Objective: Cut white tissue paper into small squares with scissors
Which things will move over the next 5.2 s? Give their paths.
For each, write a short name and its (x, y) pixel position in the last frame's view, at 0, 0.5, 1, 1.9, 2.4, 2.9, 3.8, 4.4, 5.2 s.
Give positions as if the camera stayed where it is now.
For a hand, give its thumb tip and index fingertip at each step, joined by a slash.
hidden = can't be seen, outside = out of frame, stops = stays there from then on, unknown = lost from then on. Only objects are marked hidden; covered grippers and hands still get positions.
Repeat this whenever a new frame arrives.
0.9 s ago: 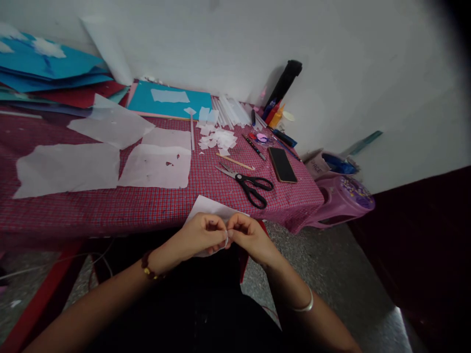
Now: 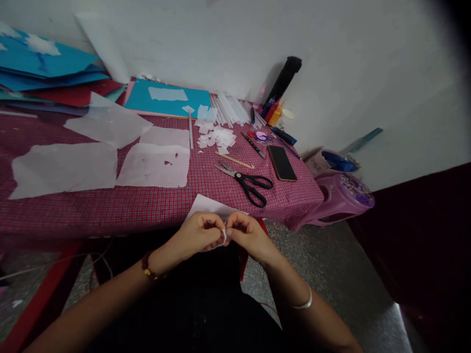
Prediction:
white tissue paper sheet: (212, 211) (212, 211) (212, 210) (216, 213) (217, 212) (216, 213) (207, 217) (195, 251) (188, 257)
left hand: (221, 235)/(223, 238) (224, 231)/(224, 238) (223, 232)/(224, 241) (224, 233)/(224, 242) (226, 231)/(226, 239) (229, 234)/(228, 242) (183, 217)/(179, 221) (197, 217)/(201, 223) (198, 221)/(194, 232)
right hand: (223, 232)/(228, 231) (224, 230)/(230, 230) (224, 234)/(229, 232) (233, 234)/(232, 236) (231, 231)/(232, 230) (228, 233)/(231, 232) (244, 223)/(247, 222) (203, 224)/(209, 219) (202, 224)/(206, 225)

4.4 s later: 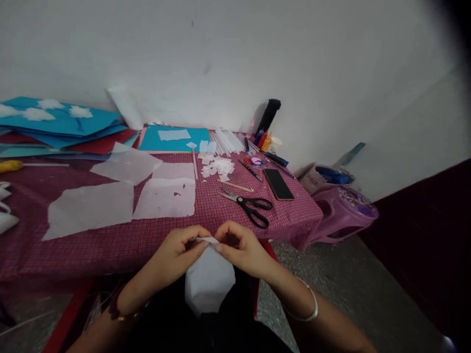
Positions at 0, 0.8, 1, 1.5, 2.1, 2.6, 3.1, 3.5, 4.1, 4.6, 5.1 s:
white tissue paper sheet: (209, 277) (203, 283) (203, 283) (201, 285) (198, 289) (198, 288) (191, 245) (197, 222) stops
left hand: (208, 243)/(212, 248) (209, 247)/(205, 259) (209, 250)/(209, 254) (209, 248)/(209, 253) (207, 251)/(205, 255) (210, 253)/(208, 258) (195, 216)/(203, 207) (221, 237)/(219, 240) (218, 239)/(217, 244) stops
right hand: (214, 249)/(219, 244) (213, 249)/(216, 250) (214, 248)/(217, 250) (214, 252)/(216, 254) (213, 256)/(215, 256) (214, 251)/(217, 255) (221, 240)/(226, 241) (224, 235)/(229, 235) (225, 241)/(222, 243) stops

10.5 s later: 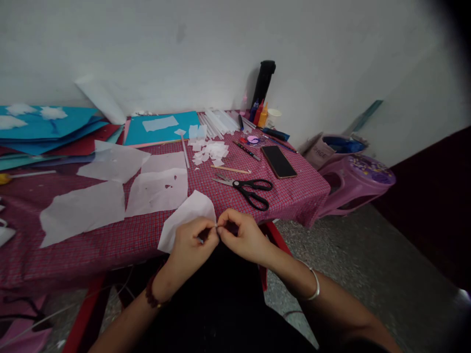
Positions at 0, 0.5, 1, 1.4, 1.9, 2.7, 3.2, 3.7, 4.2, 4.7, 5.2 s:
white tissue paper sheet: (188, 216) (188, 217) (189, 218) (193, 222) (193, 238) (218, 206) (215, 205) (197, 213) (209, 238) (217, 244) (215, 245)
left hand: (214, 230)/(218, 236) (214, 231)/(217, 238) (212, 232)/(216, 238) (209, 230)/(212, 237) (174, 225)/(164, 227) (216, 197)/(214, 194) (218, 215)/(215, 220) (217, 234)/(215, 243) (202, 231)/(196, 238) (212, 249)/(208, 248) (212, 235)/(209, 247)
right hand: (220, 230)/(220, 231) (222, 228)/(224, 230) (219, 220)/(223, 225) (218, 224)/(227, 226) (224, 227)/(223, 225) (230, 223)/(237, 220) (229, 227)/(224, 220) (229, 241)/(213, 227) (226, 241)/(214, 233) (233, 241)/(215, 237) (231, 241)/(216, 244)

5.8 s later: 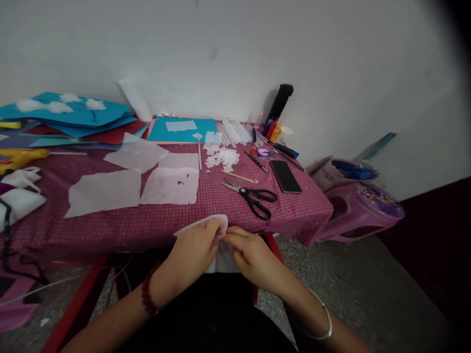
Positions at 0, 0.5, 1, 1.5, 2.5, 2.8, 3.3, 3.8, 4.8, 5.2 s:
white tissue paper sheet: (219, 245) (214, 248) (214, 255) (216, 245) (217, 215) (209, 215) (212, 212) (214, 225) (218, 222) (224, 201)
left hand: (213, 238)/(219, 237) (208, 231)/(205, 237) (211, 232)/(212, 233) (213, 226)/(208, 242) (214, 228)/(218, 230) (208, 231)/(211, 233) (220, 226)/(217, 231) (216, 212)/(206, 224) (215, 229)/(211, 240) (225, 169)/(214, 173)
right hand: (237, 251)/(214, 243) (237, 242)/(219, 238) (233, 242)/(216, 237) (239, 231)/(228, 229) (240, 260)/(234, 232) (239, 242)/(244, 231) (228, 225)/(229, 230) (233, 226)/(235, 229) (233, 216)/(238, 220) (246, 210)/(249, 218)

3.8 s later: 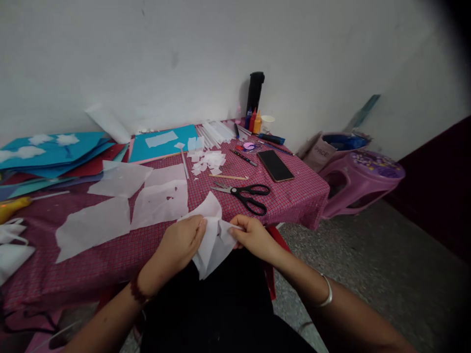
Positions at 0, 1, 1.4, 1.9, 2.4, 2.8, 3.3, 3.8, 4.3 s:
white tissue paper sheet: (209, 235) (212, 231) (212, 209) (212, 229) (208, 226) (217, 230) (214, 226) (210, 217) (198, 212)
left hand: (207, 221)/(201, 236) (208, 240)/(207, 252) (204, 176)/(195, 183) (188, 241)/(193, 238) (210, 260)/(211, 233) (217, 218)/(211, 224) (213, 212)/(211, 217) (221, 193)/(219, 200) (187, 198)/(182, 204)
right hand: (229, 231)/(231, 233) (227, 221)/(233, 223) (237, 213)/(243, 219) (219, 240)/(219, 246) (221, 234)/(228, 260) (222, 236)/(228, 258) (236, 242)/(229, 234) (226, 213)/(232, 210) (226, 196)/(225, 194)

